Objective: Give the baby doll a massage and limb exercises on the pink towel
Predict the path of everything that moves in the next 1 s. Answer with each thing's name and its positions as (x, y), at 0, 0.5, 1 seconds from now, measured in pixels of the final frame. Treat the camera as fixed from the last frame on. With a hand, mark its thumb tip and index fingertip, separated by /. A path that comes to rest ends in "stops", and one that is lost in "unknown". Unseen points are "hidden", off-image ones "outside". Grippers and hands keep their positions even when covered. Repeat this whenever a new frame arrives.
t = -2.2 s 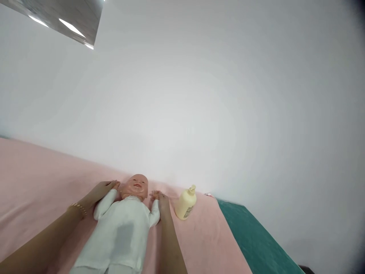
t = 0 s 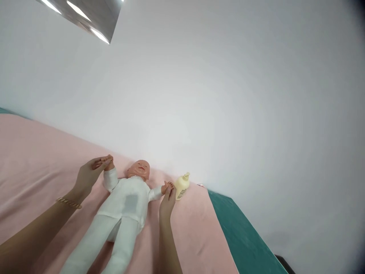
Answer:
left hand: (108, 161)/(108, 158) (127, 162)/(122, 170) (126, 158)/(122, 163)

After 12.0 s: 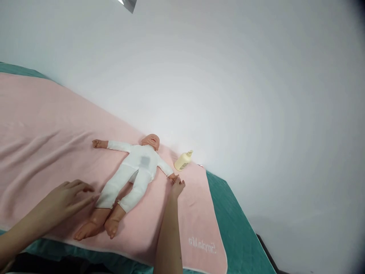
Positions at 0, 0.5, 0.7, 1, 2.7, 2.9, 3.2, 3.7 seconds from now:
left hand: (89, 199)/(91, 193) (88, 232)/(90, 221) (82, 227)/(83, 221) (90, 215)/(86, 196) unknown

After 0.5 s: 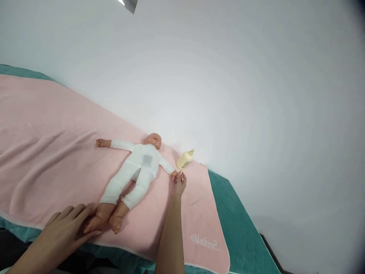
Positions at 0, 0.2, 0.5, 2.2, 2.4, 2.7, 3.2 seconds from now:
left hand: (94, 228)/(95, 217) (87, 222)/(88, 216) (95, 210)/(91, 193) unknown

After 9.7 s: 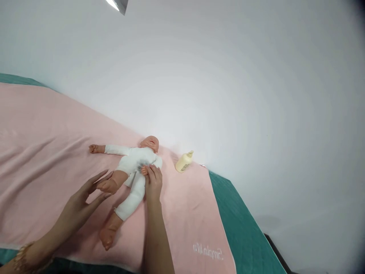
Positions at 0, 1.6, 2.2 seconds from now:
left hand: (109, 189)/(106, 171) (74, 240)/(85, 216) (113, 184)/(112, 169)
right hand: (150, 173)/(147, 166) (181, 177)/(175, 181) (150, 174)/(145, 166)

